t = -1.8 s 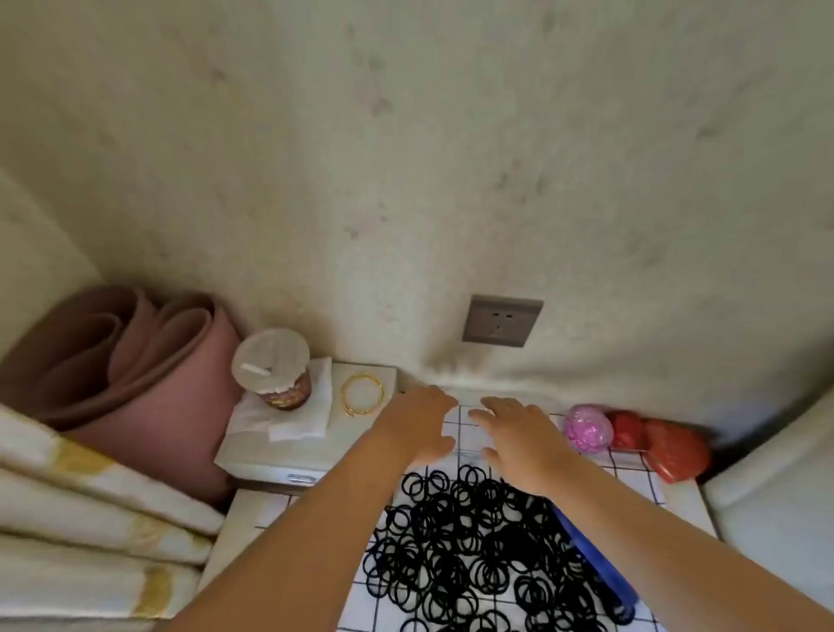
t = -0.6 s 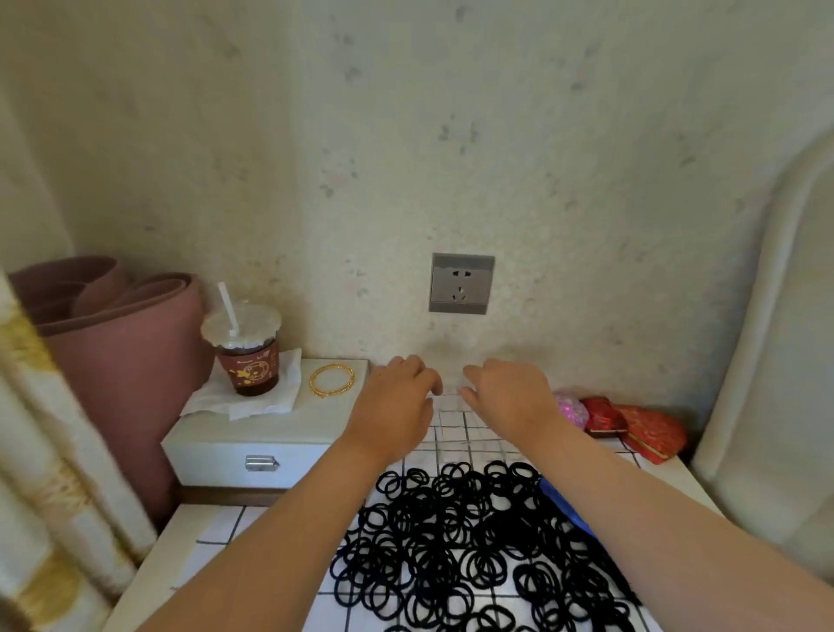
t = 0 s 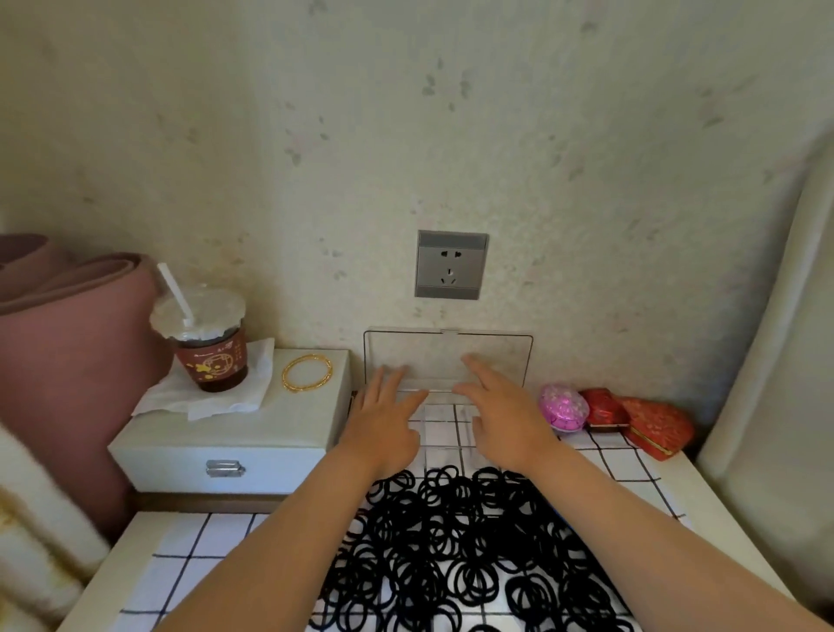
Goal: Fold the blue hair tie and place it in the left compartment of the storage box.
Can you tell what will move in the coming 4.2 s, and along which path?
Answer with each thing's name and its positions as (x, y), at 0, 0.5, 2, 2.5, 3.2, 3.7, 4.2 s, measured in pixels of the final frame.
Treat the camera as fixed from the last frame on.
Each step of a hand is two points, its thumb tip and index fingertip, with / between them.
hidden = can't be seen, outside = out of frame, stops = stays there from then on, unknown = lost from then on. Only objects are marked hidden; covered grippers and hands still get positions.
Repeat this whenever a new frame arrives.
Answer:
blue satin hair tie: (579, 521) (579, 521) (538, 571) (437, 575) (409, 601) (383, 547) (416, 561)
left hand: (411, 426)/(426, 380) (423, 443)/(427, 394) (491, 481)/(490, 518) (436, 444)/(442, 439) (415, 467)/(417, 463) (368, 406)/(364, 417) (407, 513)/(411, 465)
right hand: (481, 418)/(452, 382) (508, 433)/(482, 410) (545, 477)/(524, 451) (448, 442)/(432, 458) (451, 413)/(431, 380) (402, 503)/(393, 466) (421, 464)/(422, 453)

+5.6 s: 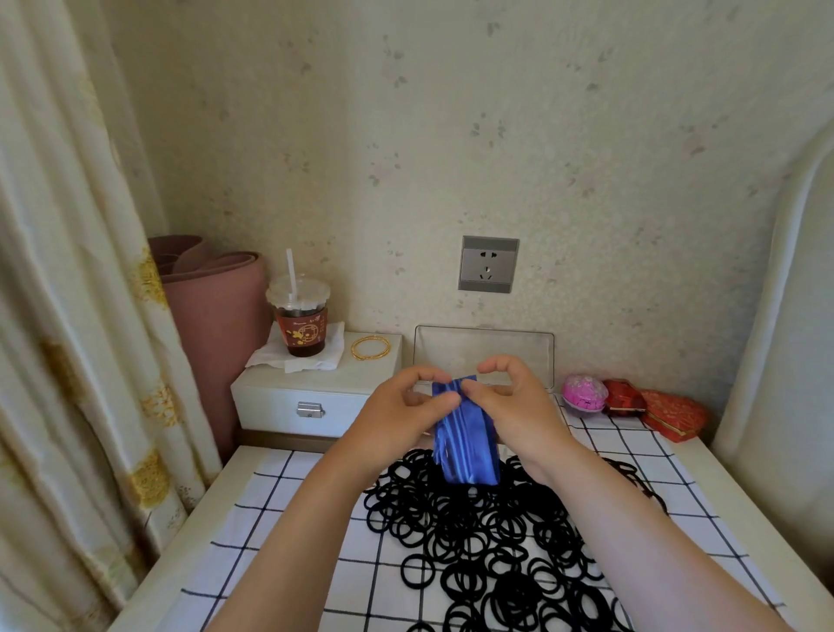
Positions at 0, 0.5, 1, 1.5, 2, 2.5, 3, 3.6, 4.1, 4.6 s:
blue satin hair tie: (464, 434) (457, 449) (458, 430) (456, 423) (451, 406) (443, 398) (450, 385) (418, 406) (414, 410) (414, 431)
left hand: (457, 401)/(454, 382) (439, 435)/(448, 396) (451, 422)/(462, 418) (445, 411)/(448, 402) (451, 427)/(455, 391) (437, 408)/(442, 394) (420, 406)/(413, 395) (418, 436)/(418, 405) (416, 439)/(417, 425) (411, 439)/(415, 436)
right hand: (462, 383)/(474, 370) (461, 436)/(444, 412) (459, 413)/(448, 407) (456, 422)/(449, 416) (456, 419)/(447, 386) (445, 400)/(443, 391) (444, 387)/(442, 381) (423, 407)/(425, 406) (432, 410)/(418, 399) (417, 416)/(407, 404)

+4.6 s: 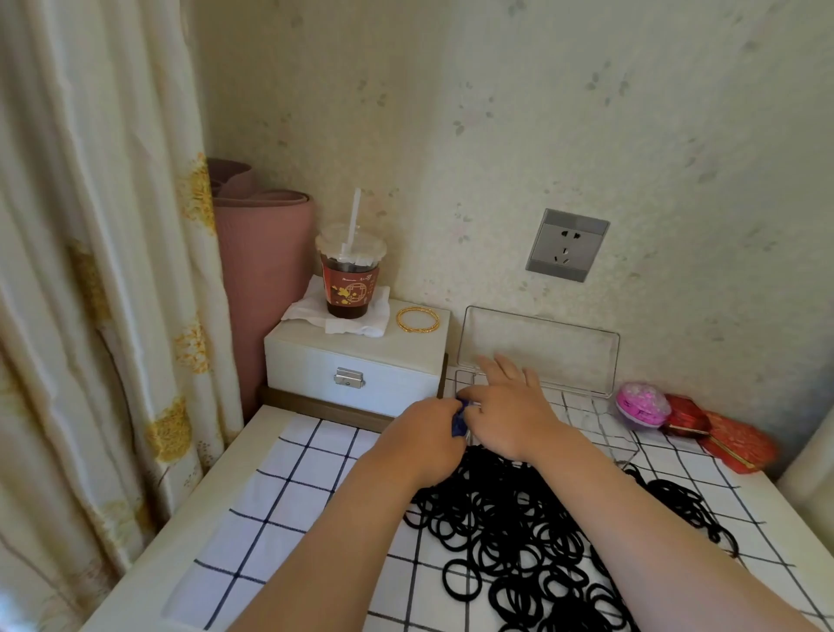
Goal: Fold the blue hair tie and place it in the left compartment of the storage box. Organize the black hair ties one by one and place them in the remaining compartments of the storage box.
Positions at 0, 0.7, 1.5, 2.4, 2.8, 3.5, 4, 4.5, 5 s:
bunch of black hair ties: hidden hidden (522, 548) (557, 505) (558, 480) (573, 476) (573, 463) (570, 468) (535, 445)
left hand: (462, 428)/(465, 425) (521, 522)/(527, 513) (517, 554)/(538, 527) (553, 524)/(583, 510) (573, 477)/(559, 492) (576, 465)/(580, 468) (554, 454)/(550, 449) (576, 466)/(576, 459) (534, 437)/(543, 431)
right hand: (466, 403)/(452, 388) (558, 512)/(535, 515) (566, 577)/(578, 571) (593, 462)/(580, 459) (594, 480)/(591, 485) (577, 467)/(556, 456) (581, 461)/(568, 462) (571, 471)/(564, 463) (598, 436)/(586, 429)

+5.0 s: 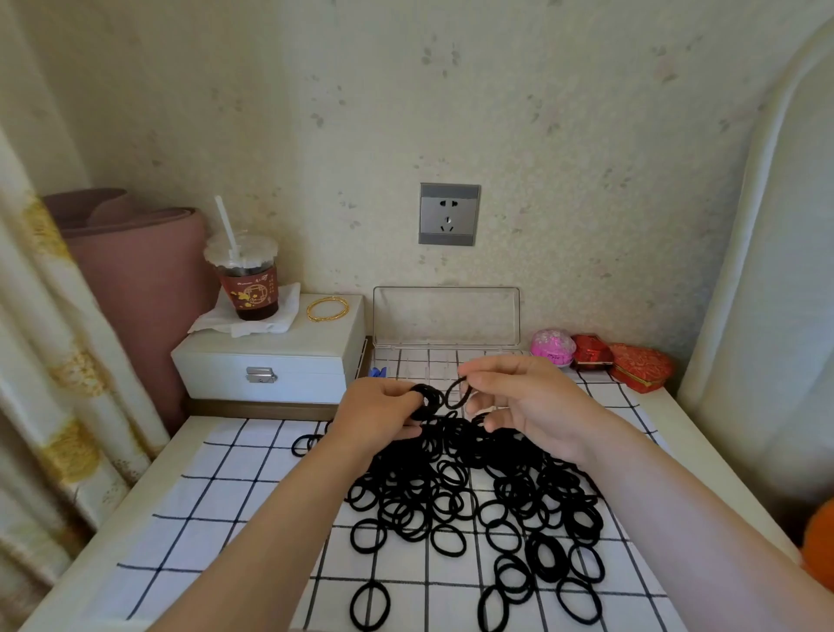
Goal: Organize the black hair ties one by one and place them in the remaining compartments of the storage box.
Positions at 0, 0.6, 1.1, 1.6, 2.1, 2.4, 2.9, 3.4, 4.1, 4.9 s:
bunch of black hair ties: (425, 401) (452, 402) (403, 415) (405, 416) (416, 417) (417, 417) (448, 410) (442, 403) (443, 406) (453, 413)
left hand: (423, 394)/(431, 388) (462, 400)/(468, 392) (408, 412)/(417, 401) (410, 414)/(420, 403) (420, 413)/(431, 404) (421, 412)/(422, 389) (449, 391)/(465, 398) (447, 405)/(452, 393) stops
right hand: (468, 382)/(456, 378) (451, 390)/(456, 385) (453, 476)/(444, 466) (473, 484)/(489, 486) (471, 442)/(465, 443) (457, 400)/(453, 395) (452, 401)/(448, 393) (452, 385)/(447, 385) (454, 375)/(448, 379) (440, 414)/(442, 365)

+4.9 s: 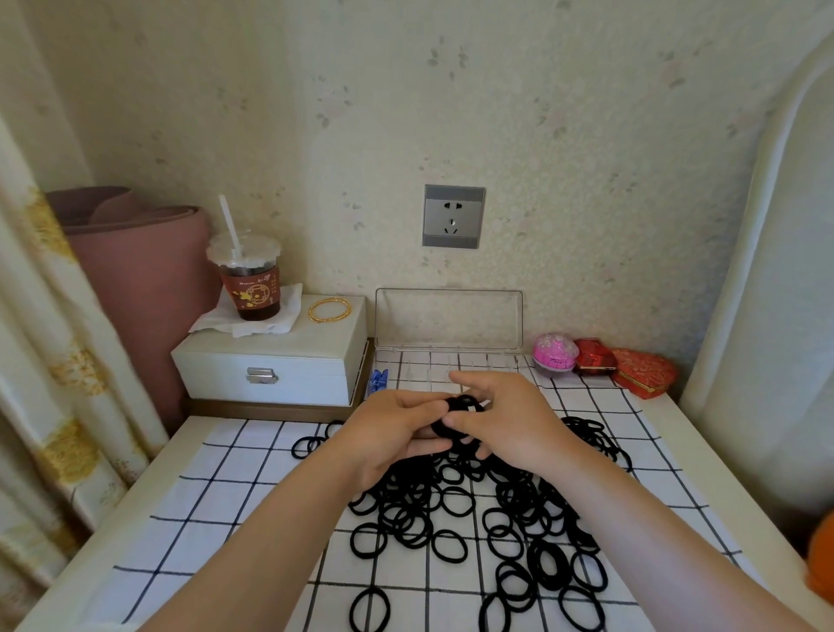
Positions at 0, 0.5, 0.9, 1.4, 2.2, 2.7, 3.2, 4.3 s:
bunch of black hair ties: (456, 417) (438, 422) (401, 357) (390, 387) (396, 391) stops
bunch of black hair ties: hidden hidden hidden hidden hidden hidden (400, 461) (401, 434)
left hand: (445, 408)/(459, 400) (433, 406)/(437, 399) (361, 391)/(370, 378) (366, 408)/(377, 388) (370, 403)/(378, 376) (372, 397)/(380, 383) (385, 465)/(394, 453) (373, 424)/(376, 420)
right hand: (443, 418)/(445, 368) (438, 414)/(434, 414) (397, 354)/(413, 351) (404, 374)/(405, 376) (397, 366)/(384, 361) (397, 358)/(394, 375) (414, 461)/(401, 452) (411, 450)/(425, 450)

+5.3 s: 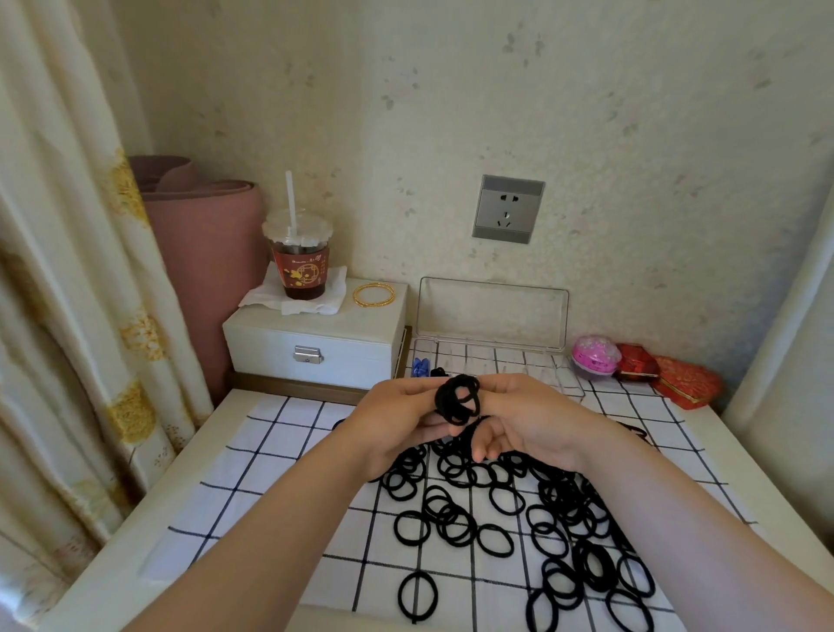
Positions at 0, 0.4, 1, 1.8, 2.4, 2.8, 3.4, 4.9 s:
bunch of black hair ties: (457, 399) (460, 405) (450, 400) (476, 406) (439, 343) (436, 363) (438, 361) (437, 370)
left hand: (459, 394)/(467, 387) (465, 410)/(471, 393) (456, 409)/(458, 390) (472, 409)/(474, 397) (428, 403)/(428, 367) (426, 404)/(429, 365) (426, 402)/(430, 370) (414, 551)/(420, 544)
right hand: (453, 397)/(445, 406) (455, 399)/(458, 405) (438, 401)/(447, 401) (468, 399)/(463, 399) (435, 344)/(446, 352) (445, 358)/(451, 362) (445, 348)/(436, 342) (441, 520)/(437, 507)

